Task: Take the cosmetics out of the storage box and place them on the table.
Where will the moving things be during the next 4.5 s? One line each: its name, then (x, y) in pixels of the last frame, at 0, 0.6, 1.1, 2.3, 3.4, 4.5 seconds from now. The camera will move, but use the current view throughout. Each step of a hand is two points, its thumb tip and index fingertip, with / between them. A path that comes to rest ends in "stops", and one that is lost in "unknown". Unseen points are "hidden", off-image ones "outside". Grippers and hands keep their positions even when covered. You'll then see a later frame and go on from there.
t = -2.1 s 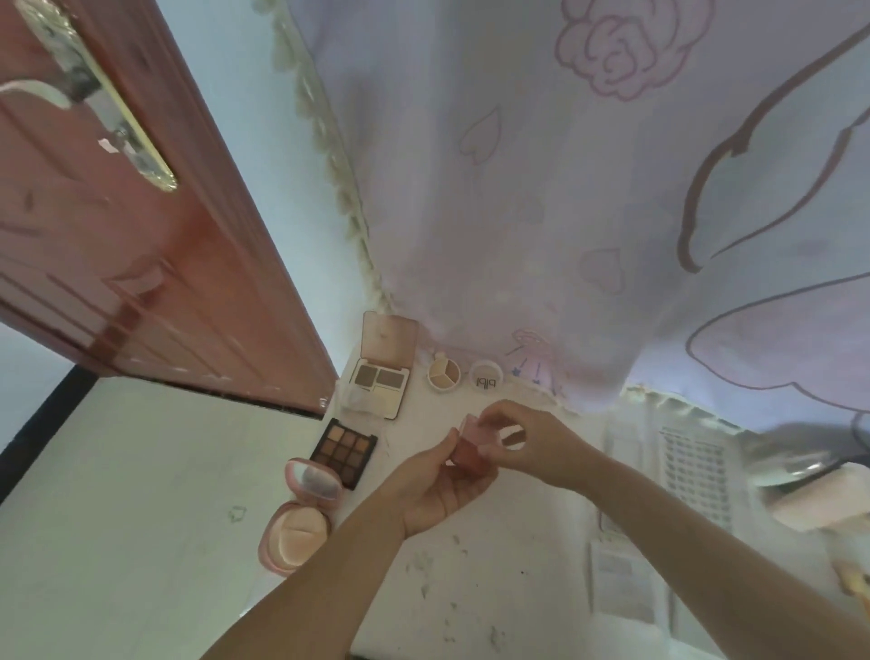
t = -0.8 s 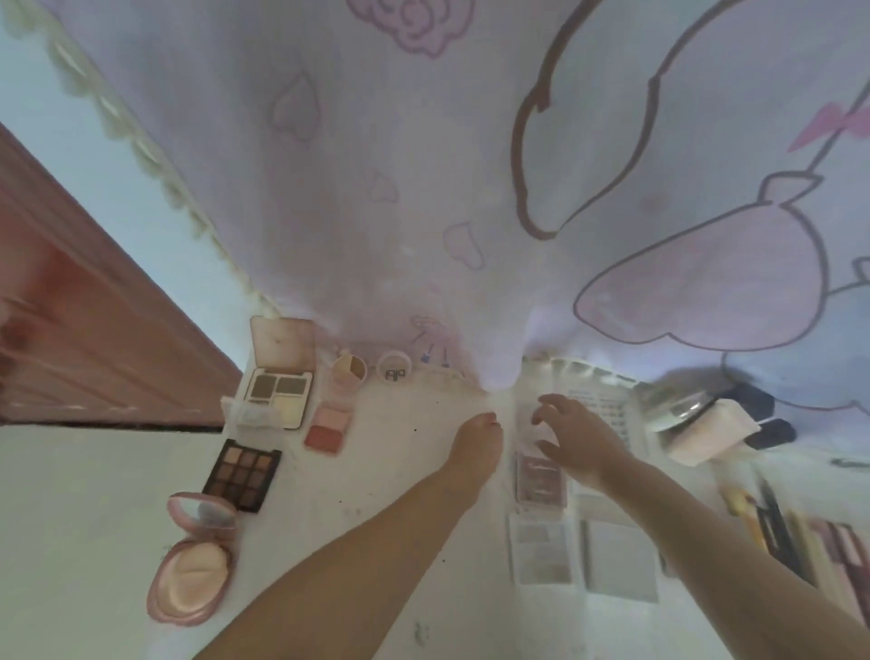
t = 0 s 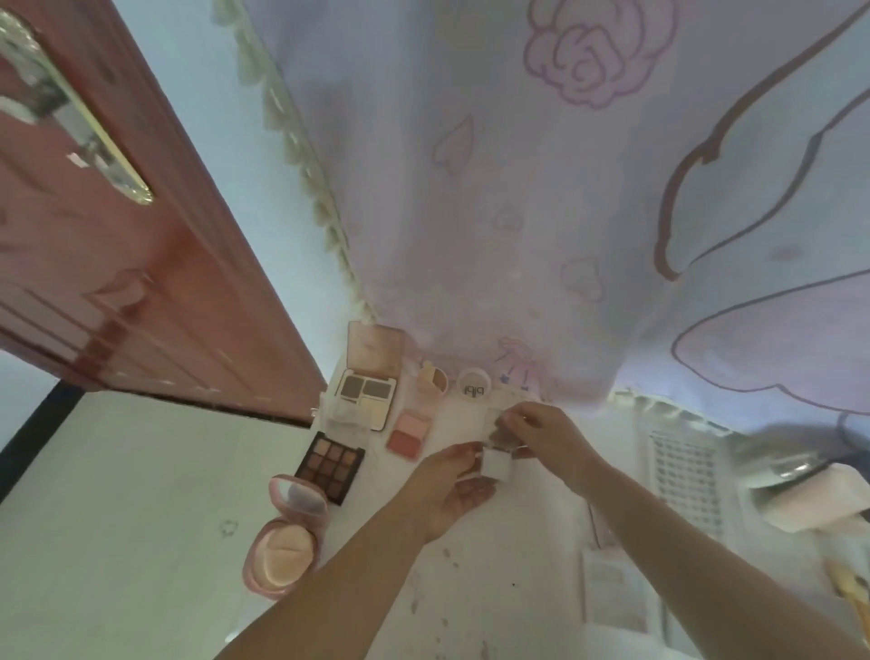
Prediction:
small white highlighter in clear case: (496, 461) (463, 448) stops
four-pan red-brown eyeshadow palette: hidden hidden (609, 519) (400, 489) (396, 527) (364, 516)
left hand: (477, 459)/(491, 452) (441, 465)/(444, 465) (575, 507)/(591, 509) (390, 475)/(421, 486) (379, 526)/(403, 530) (558, 571)/(569, 570)
right hand: (504, 417)/(496, 426) (480, 412)/(475, 403) (617, 537)/(601, 494) (390, 511)/(393, 475) (431, 460)/(422, 468) (599, 555)/(590, 524)

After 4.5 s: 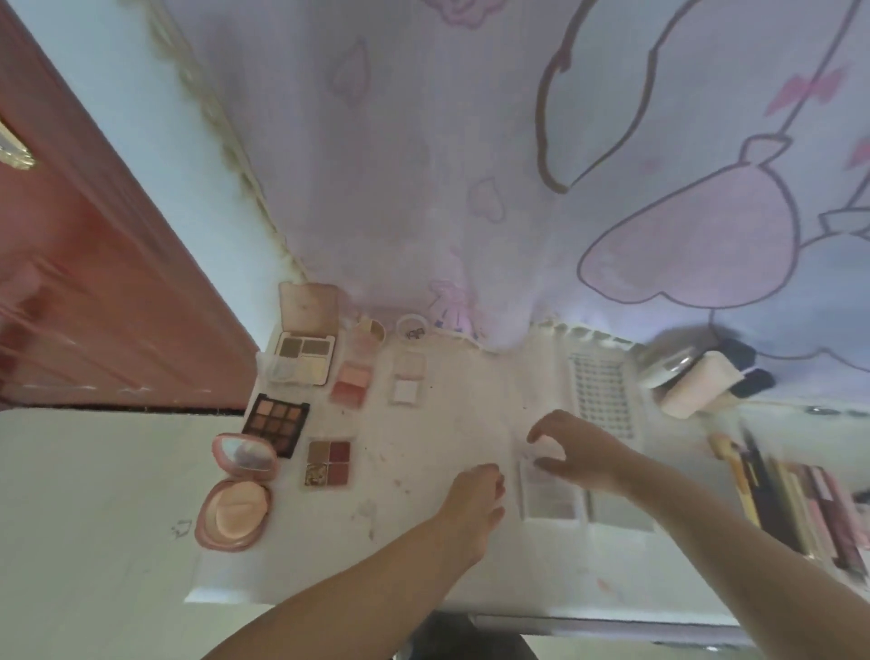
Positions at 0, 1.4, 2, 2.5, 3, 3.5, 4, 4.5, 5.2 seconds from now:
white nine-pan eyeshadow palette: (549, 490) (374, 464) stops
silver mirrored powder compact: (618, 510) hidden hidden (615, 498) (548, 465) (379, 557) (335, 606) (333, 614) (338, 605)
left hand: (499, 477)/(507, 473) (351, 470)/(369, 479) (470, 466)/(477, 467) (580, 465)/(592, 461) (559, 434)/(583, 459) (374, 524)/(413, 528) (331, 561)/(373, 570) (331, 569)/(380, 562) (324, 569)/(392, 595)
right hand: (534, 461)/(526, 438) (372, 388)/(369, 403) (497, 384)/(485, 380) (607, 496)/(602, 461) (547, 492)/(551, 459) (364, 608)/(349, 542) (300, 645)/(271, 575) (284, 654)/(296, 575) (331, 531)/(350, 542)

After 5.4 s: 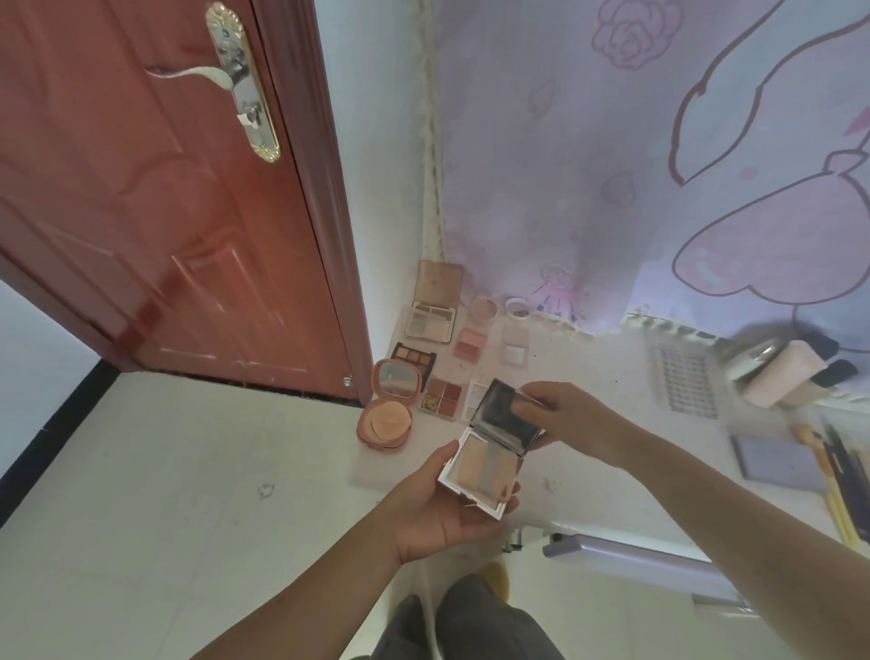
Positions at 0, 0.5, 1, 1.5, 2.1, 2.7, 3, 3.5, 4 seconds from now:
silver mirrored powder compact: (487, 460) (430, 449) (430, 432) stops
clear false eyelash box: (687, 380) (687, 380) (687, 380) (685, 377) (665, 364) (613, 357) (593, 348) stops
grey rectangular powder compact with black interior: (779, 463) (779, 463) (779, 463) (779, 463) (779, 463) (779, 463) (779, 463) (779, 463) (756, 459)
left hand: (473, 445)/(509, 468) (406, 472)/(418, 489) (559, 440)/(569, 444) (685, 370)/(654, 358) (692, 362)/(644, 344) (534, 318)/(536, 322) (517, 324)/(523, 322) (512, 331)/(491, 316) (704, 425)/(699, 408)
right hand: (514, 404)/(513, 422) (453, 404)/(451, 413) (605, 375)/(593, 376) (715, 383)/(711, 377) (666, 351)/(640, 342) (640, 367)/(626, 361) (622, 352)/(607, 345) (629, 360)/(629, 349) (778, 450)/(764, 451)

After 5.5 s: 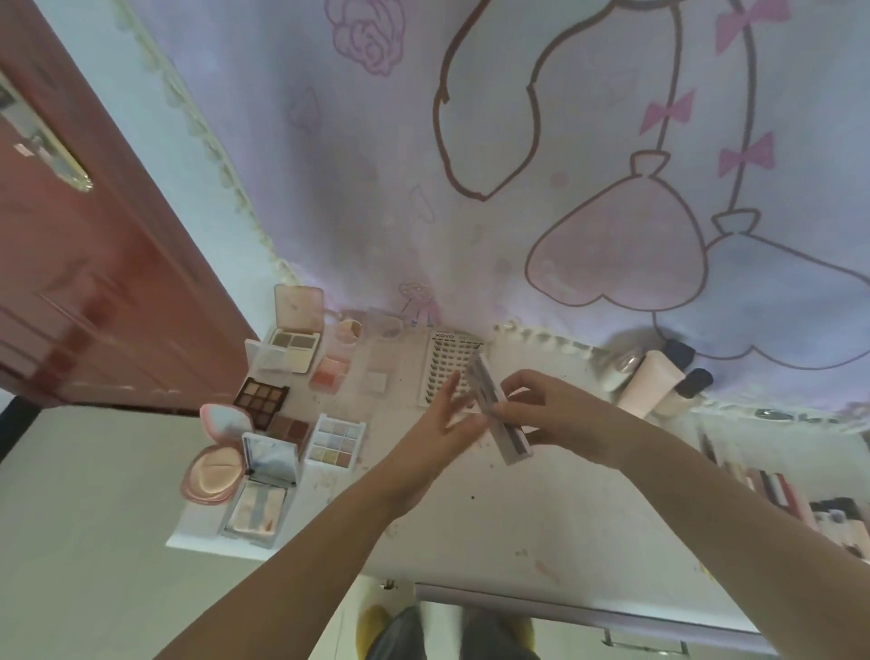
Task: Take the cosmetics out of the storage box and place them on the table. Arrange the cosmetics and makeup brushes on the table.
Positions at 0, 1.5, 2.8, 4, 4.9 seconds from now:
grey rectangular powder compact with black interior: (498, 408) (397, 442) (417, 426) stops
white cosmetic bottle: (618, 370) (618, 370) (587, 368) (534, 398) (508, 341)
clear shiny bottle cap: hidden hidden hidden (575, 377) (530, 360)
left hand: (495, 415)/(462, 365) (383, 478)/(385, 474) (592, 379)/(581, 364) (546, 364)/(547, 390) (512, 350)/(496, 330)
right hand: (484, 409)/(489, 402) (413, 397)/(407, 410) (582, 335)/(601, 361) (558, 355)/(553, 377) (540, 356)/(536, 364)

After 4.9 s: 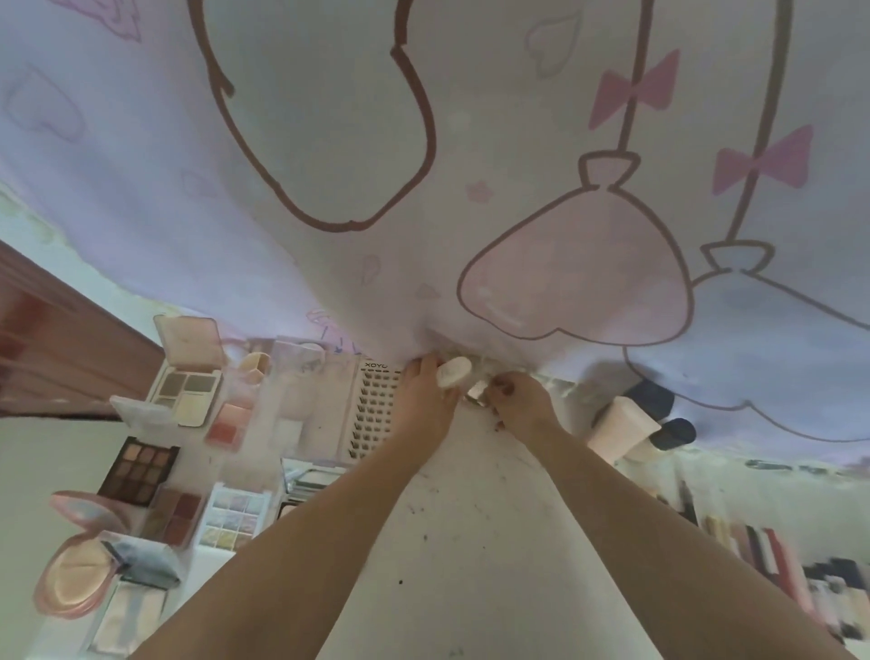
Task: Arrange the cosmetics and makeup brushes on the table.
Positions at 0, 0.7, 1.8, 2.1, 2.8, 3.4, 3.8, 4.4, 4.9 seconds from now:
peach cosmetic tube: (620, 429) (613, 442) (424, 519) (454, 467) stops
small peach tube cap: hidden hidden (539, 470) (520, 446) (488, 438) stops
square glass foundation pump bottle: (647, 400) (647, 400) (647, 400) (647, 400) (621, 421) (572, 418) (505, 458) (505, 441) (516, 373)
square black bottle cap: hidden hidden (652, 408) (652, 408) (629, 404) (609, 401) (547, 437) (576, 423) (553, 392)
left hand: (456, 384)/(437, 358) (583, 422)/(622, 463) (445, 496)/(460, 509) (451, 448)/(440, 440) (556, 445)/(562, 425) (587, 432)/(561, 413) (529, 467)/(507, 452) (518, 450)/(504, 444) (526, 384)/(512, 360)
right hand: (491, 387)/(489, 393) (625, 409)/(613, 398) (531, 458)/(521, 447) (512, 440)/(520, 434) (615, 378)/(606, 368) (586, 386)/(597, 390) (514, 403)/(552, 444) (575, 424)/(578, 428) (552, 405)/(557, 388)

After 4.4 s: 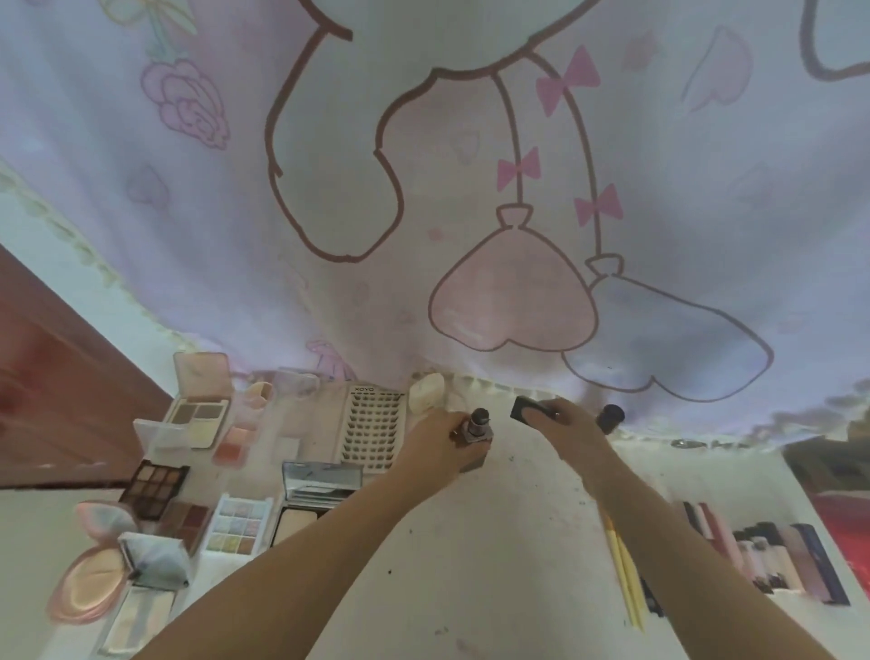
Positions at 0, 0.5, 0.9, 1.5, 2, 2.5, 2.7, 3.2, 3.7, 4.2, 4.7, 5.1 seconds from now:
square glass foundation pump bottle: (472, 430) (482, 385) stops
square black bottle cap: (527, 411) (514, 401) stops
beige foundation bottle: (593, 434) (593, 434) (589, 436) (584, 440) (503, 414) (444, 468) (434, 481) (433, 480) (420, 471) (419, 469) (424, 467) (433, 474)
black cap with applicator wand: (609, 418) (609, 418) (609, 418) (589, 419) (545, 380) (498, 443) (494, 455) (495, 459) (523, 437) (524, 426) (547, 416) (567, 404)
left hand: (483, 438)/(473, 437) (491, 393)/(479, 376) (491, 403)/(475, 371) (595, 449)/(589, 444) (531, 407)/(528, 412) (479, 471)/(474, 462) (473, 492)/(465, 470) (466, 486)/(459, 469) (452, 490)/(444, 464) (453, 486)/(448, 448) (455, 487)/(451, 452) (467, 491)/(461, 457)
right hand: (526, 413)/(530, 417) (515, 411)/(518, 398) (543, 399)/(537, 381) (572, 411)/(592, 419) (522, 374)/(531, 384) (491, 425)/(484, 431) (476, 418)/(491, 455) (492, 451)/(479, 437) (523, 435)/(509, 431) (525, 415)/(515, 422) (547, 407)/(535, 410) (568, 398)/(551, 398)

